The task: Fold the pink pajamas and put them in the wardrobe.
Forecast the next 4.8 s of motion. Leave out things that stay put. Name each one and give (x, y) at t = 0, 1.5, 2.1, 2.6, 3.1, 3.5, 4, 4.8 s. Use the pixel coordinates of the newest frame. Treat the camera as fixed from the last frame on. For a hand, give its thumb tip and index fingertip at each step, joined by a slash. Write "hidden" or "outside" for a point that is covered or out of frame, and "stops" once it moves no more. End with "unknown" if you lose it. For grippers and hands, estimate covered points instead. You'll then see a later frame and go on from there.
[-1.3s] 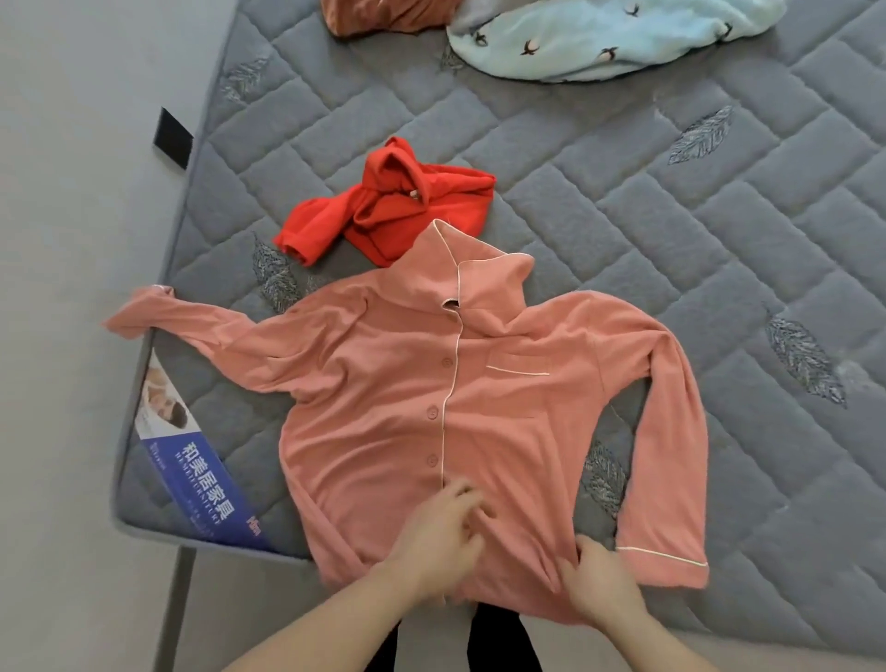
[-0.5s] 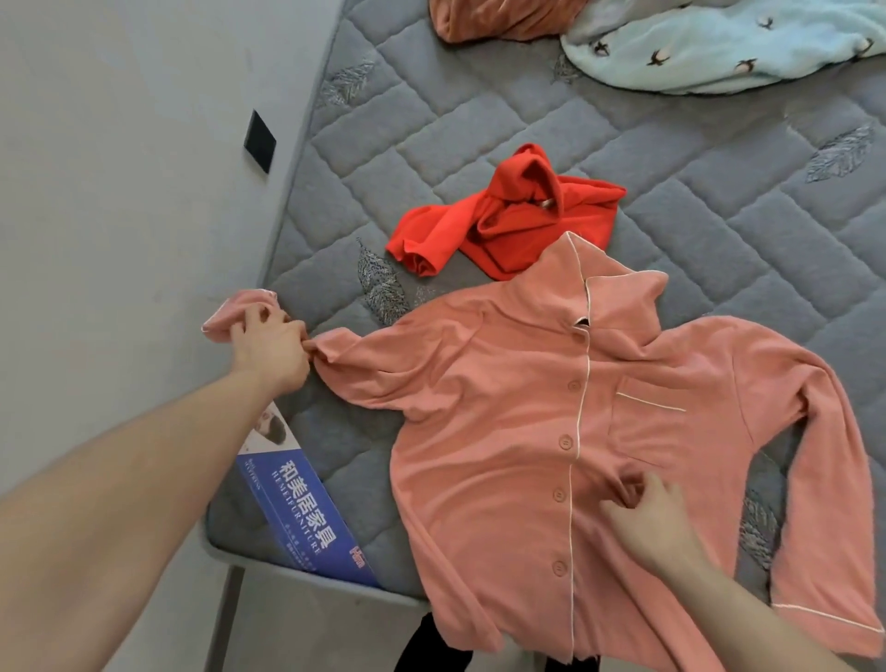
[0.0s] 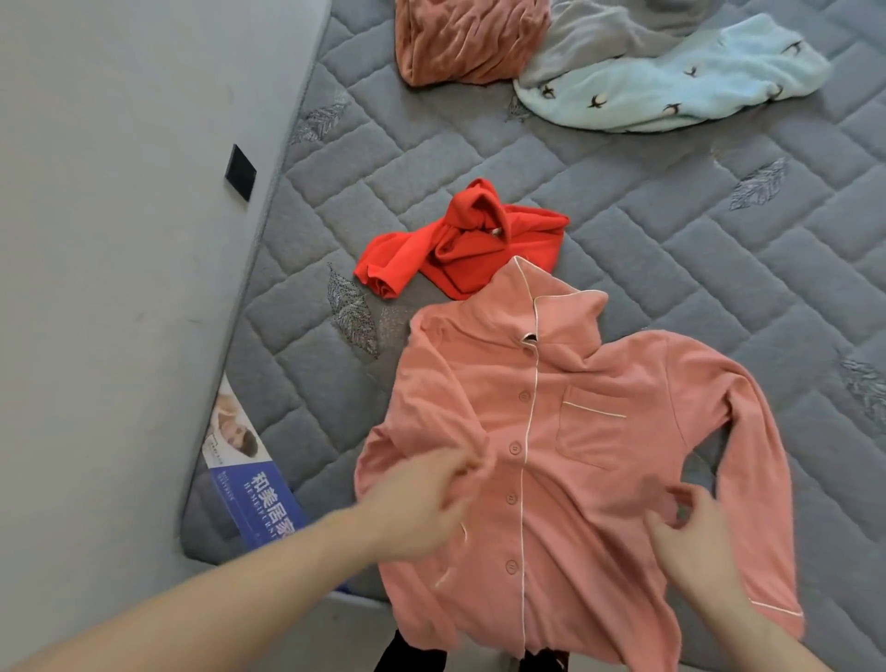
pink pajama top: (533, 457) (524, 458) (533, 458) (536, 457) (537, 448) (542, 431) (560, 442) (548, 500)
left hand: (468, 485)/(475, 463) (417, 546)/(346, 529) (449, 604)/(397, 562) (415, 442)/(404, 425) (481, 310)/(456, 318) (482, 313)/(487, 306) (503, 339)/(521, 327) (493, 457)/(493, 426)
right hand: (644, 522)/(658, 499) (622, 593)/(656, 556) (640, 623)/(677, 592) (662, 495)/(671, 489) (574, 314)/(614, 347) (614, 322)/(609, 337) (662, 343)/(642, 328) (606, 473)/(579, 444)

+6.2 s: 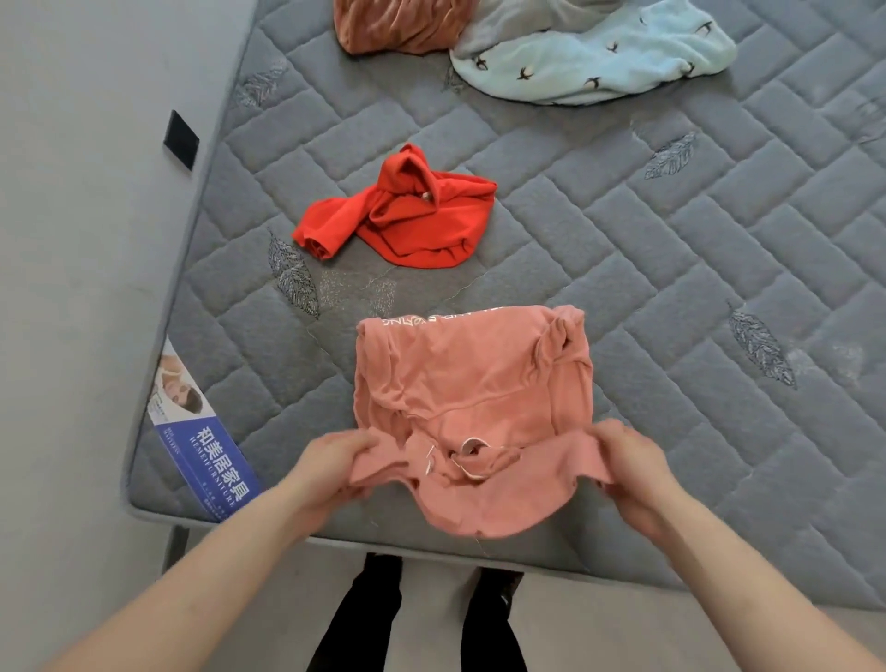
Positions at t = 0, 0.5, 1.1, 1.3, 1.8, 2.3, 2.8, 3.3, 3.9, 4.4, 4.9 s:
pink pajama top: (478, 416) (472, 363) (471, 358) (463, 354) (415, 349) (416, 366) (391, 351) (403, 365) (512, 379) hidden hidden
left hand: (378, 438)/(384, 449) (387, 351)/(351, 320) (478, 396)/(480, 360) (424, 363)/(431, 344) (353, 343)/(369, 350) (371, 328)/(376, 340) (345, 286)/(342, 296) (392, 342)/(378, 350) (445, 378)/(453, 374) unknown
right hand: (582, 427)/(586, 431) (551, 350)/(600, 336) (541, 345)/(546, 339) (522, 343)/(531, 327) (387, 353)/(381, 316) (429, 404)/(399, 363) (414, 376)/(416, 342) (408, 364)/(433, 395) (564, 429)/(617, 382) unknown

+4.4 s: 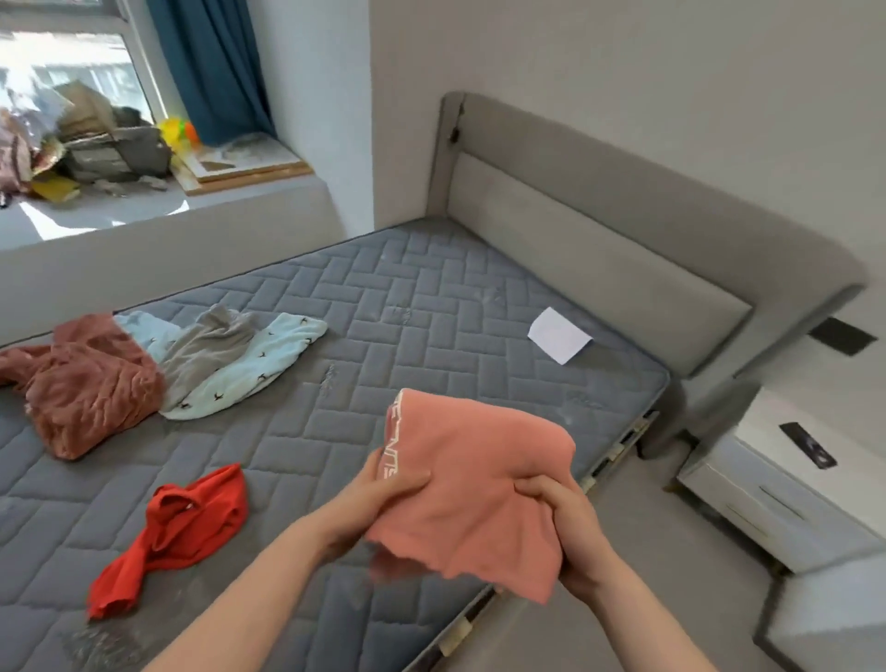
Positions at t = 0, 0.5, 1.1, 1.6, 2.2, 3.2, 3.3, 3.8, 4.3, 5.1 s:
pink pajama top: (473, 488) outside outside hidden hidden hidden hidden hidden hidden hidden
left hand: (435, 478)/(414, 451) outside/(877, 360) outside outside unknown
right hand: (516, 496)/(504, 467) outside outside unknown

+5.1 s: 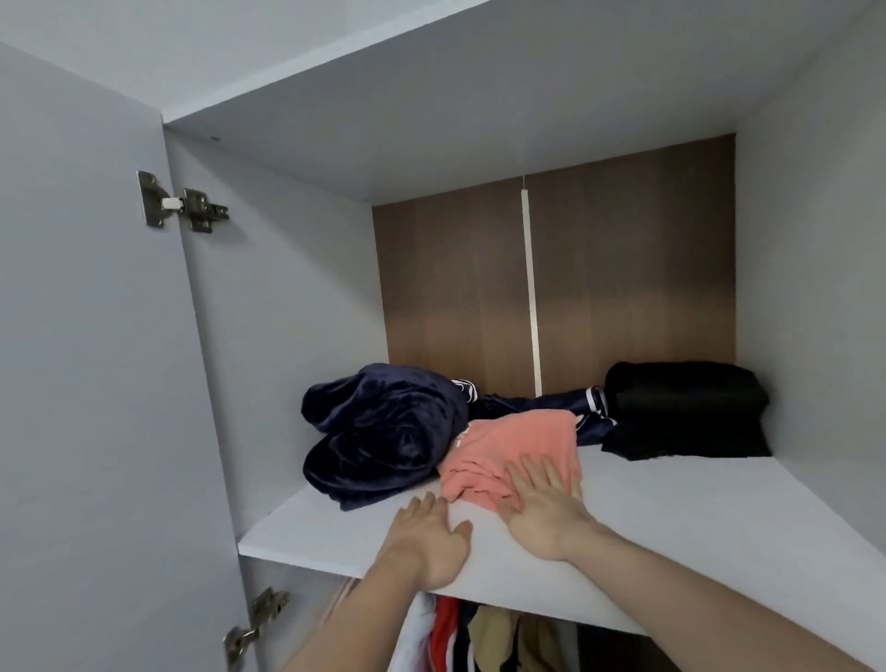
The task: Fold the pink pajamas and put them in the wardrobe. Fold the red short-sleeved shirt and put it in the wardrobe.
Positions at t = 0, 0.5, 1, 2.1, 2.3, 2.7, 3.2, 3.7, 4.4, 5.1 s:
pink pajama top: (509, 454) (472, 530) hidden hidden hidden hidden hidden hidden hidden hidden
left hand: (462, 516)/(437, 486) outside unknown
right hand: (500, 494)/(509, 457) outside unknown

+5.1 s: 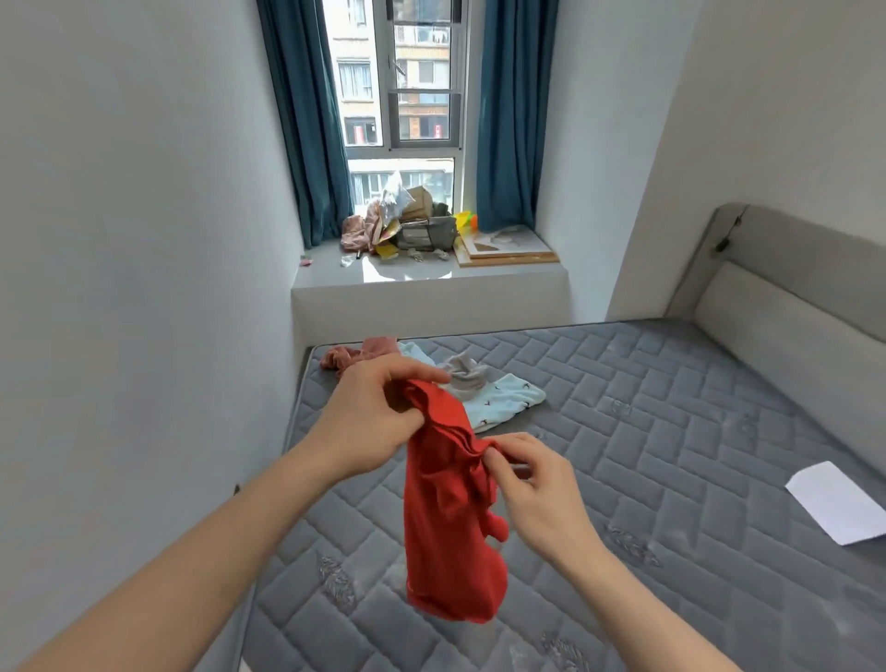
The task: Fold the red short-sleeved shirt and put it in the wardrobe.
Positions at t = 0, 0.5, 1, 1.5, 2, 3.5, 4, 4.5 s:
red short-sleeved shirt: (451, 506) (461, 533) (457, 536) (454, 513) (494, 568) (515, 589) (487, 455) (466, 307)
left hand: (411, 414)/(449, 377) (382, 430)/(417, 413) (358, 406)/(379, 433) (330, 401)/(348, 413) (445, 620)/(429, 495) (417, 539)/(410, 538) (381, 365)/(383, 377) (351, 238)/(358, 248)
right hand: (486, 450)/(470, 450) (508, 430)/(519, 461) (548, 462)/(550, 496) (547, 423)/(576, 463) (570, 424)/(584, 460) (583, 491)/(607, 507) (589, 360)/(602, 381) (607, 262)/(583, 250)

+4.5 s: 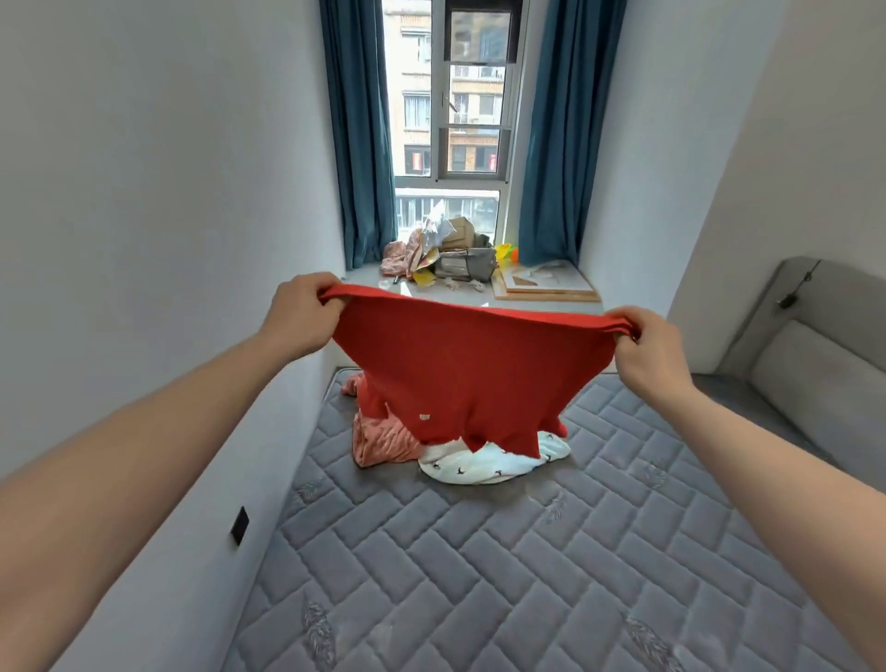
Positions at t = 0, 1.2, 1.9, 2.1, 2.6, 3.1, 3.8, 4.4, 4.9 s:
red short-sleeved shirt: (464, 371) outside outside outside outside outside outside outside outside
left hand: (341, 292)/(348, 304) outside (344, 593)/(342, 596) (358, 607)/(355, 612) (395, 604)/(404, 595) (504, 594)/(508, 583) outside/(485, 656) outside outside/(465, 671)
right hand: (628, 337)/(601, 320) outside (547, 618)/(550, 631) (540, 632)/(558, 637) (532, 638)/(556, 643) (556, 640)/(558, 626) (562, 666)/(569, 651) outside outside

